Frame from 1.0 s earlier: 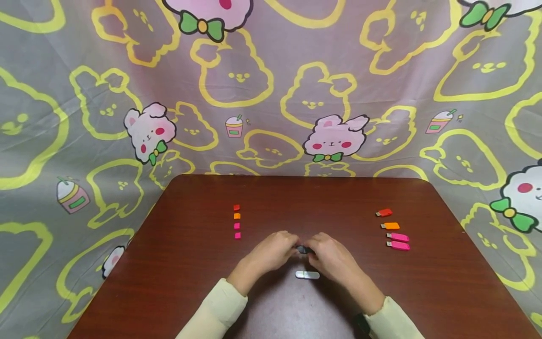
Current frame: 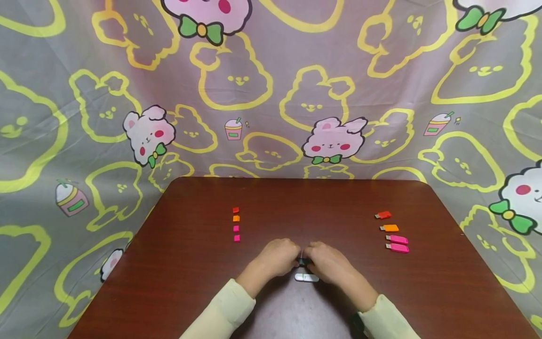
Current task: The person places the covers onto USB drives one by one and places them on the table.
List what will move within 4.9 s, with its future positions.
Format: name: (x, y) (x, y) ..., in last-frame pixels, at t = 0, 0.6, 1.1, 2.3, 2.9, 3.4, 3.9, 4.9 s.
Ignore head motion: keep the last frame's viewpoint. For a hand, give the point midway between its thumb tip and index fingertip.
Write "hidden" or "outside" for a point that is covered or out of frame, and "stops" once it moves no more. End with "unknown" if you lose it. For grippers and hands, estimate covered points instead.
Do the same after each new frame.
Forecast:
left hand: (296, 264) (296, 263) (294, 262) (270, 250) (255, 248) (245, 244) (240, 243) (237, 246)
right hand: (310, 265) (309, 265) (309, 265) (337, 253) (352, 251) (365, 252) (380, 251) (395, 252)

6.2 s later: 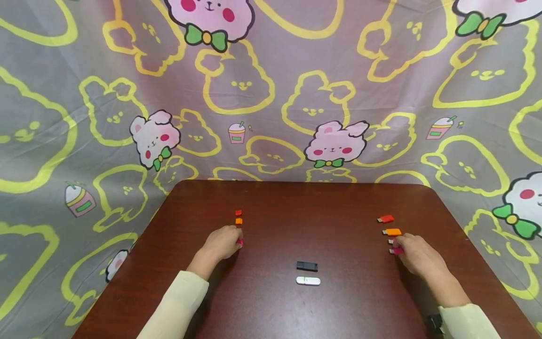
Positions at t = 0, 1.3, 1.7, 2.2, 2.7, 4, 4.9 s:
pink USB drive: (399, 251) (372, 249) (363, 248) (347, 246) (341, 245) (326, 245) (312, 246)
pink USB cap: (240, 243) (258, 244) (262, 244) (275, 243) (280, 245) (290, 245) (295, 246)
left hand: (239, 246) (257, 247) (262, 247) (273, 248) (279, 249) (290, 249) (295, 249)
right hand: (398, 254) (373, 253) (363, 254) (350, 251) (343, 250) (328, 249) (314, 250)

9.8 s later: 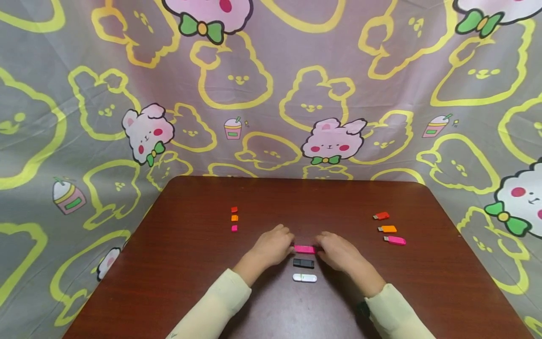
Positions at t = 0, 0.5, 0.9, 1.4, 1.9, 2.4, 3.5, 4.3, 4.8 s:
pink USB drive: (395, 240) (395, 240) (395, 240) (394, 240) (393, 239) (393, 238) (371, 235) (350, 234) (337, 232)
pink USB cap: (235, 228) (235, 228) (235, 228) (235, 229) (236, 229) (236, 230) (252, 228) (272, 228) (282, 229)
left hand: (292, 249) (265, 238) (251, 235) (241, 235) (236, 234) (235, 235) (250, 230) (272, 231) (281, 233)
right hand: (320, 252) (349, 245) (363, 246) (382, 244) (391, 244) (392, 242) (369, 239) (349, 237) (335, 237)

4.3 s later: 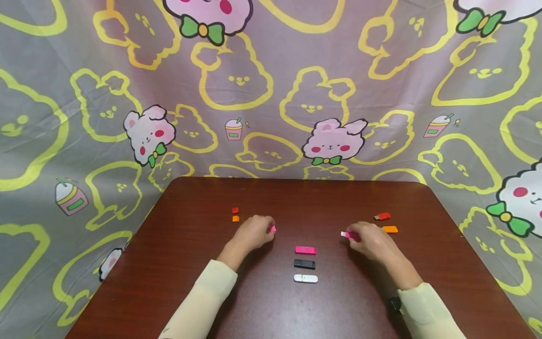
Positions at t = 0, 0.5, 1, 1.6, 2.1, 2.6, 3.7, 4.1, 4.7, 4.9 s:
pink USB drive: (351, 235) (338, 233) (330, 233) (322, 232) (318, 232) (315, 232) (312, 232) stops
pink USB cap: (273, 229) (282, 230) (289, 230) (294, 231) (298, 231) (302, 231) stops
left hand: (273, 232) (282, 233) (288, 234) (294, 234) (298, 234) (301, 234) stops
right hand: (350, 238) (336, 238) (328, 237) (320, 238) (316, 236) (314, 236) stops

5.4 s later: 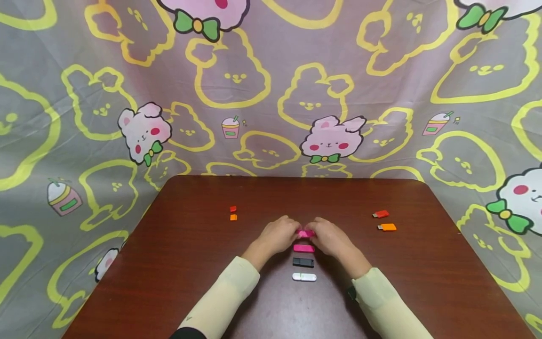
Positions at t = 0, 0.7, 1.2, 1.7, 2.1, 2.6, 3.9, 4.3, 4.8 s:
left hand: (300, 235) (296, 237) (294, 237) (288, 231) (279, 230) (268, 229) (244, 226) (241, 224) (237, 223)
right hand: (308, 237) (309, 239) (309, 238) (318, 234) (330, 233) (337, 234) (369, 233) (375, 233) (383, 233)

